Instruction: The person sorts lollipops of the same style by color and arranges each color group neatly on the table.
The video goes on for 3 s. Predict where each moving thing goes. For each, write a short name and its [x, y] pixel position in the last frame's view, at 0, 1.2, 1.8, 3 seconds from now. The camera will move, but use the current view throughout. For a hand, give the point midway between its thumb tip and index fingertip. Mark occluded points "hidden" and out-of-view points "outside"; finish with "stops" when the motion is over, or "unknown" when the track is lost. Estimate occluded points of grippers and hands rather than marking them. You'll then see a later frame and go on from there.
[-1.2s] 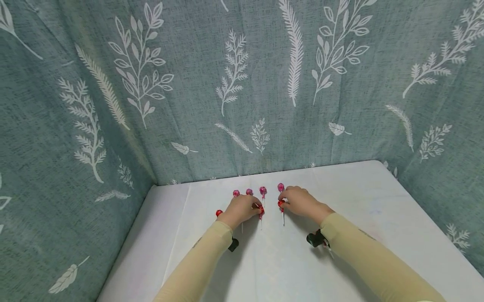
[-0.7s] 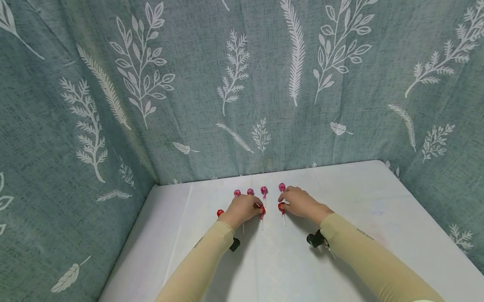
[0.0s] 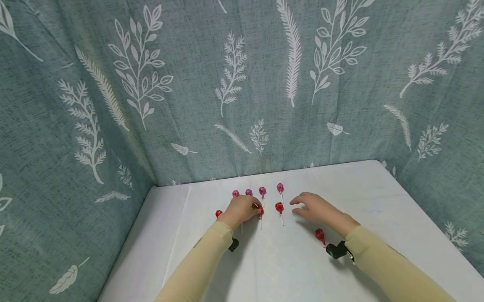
red lollipop: [321, 236] [320, 235] [320, 225] [301, 205]
right hand: [285, 208] [308, 232] [308, 223] [291, 202]

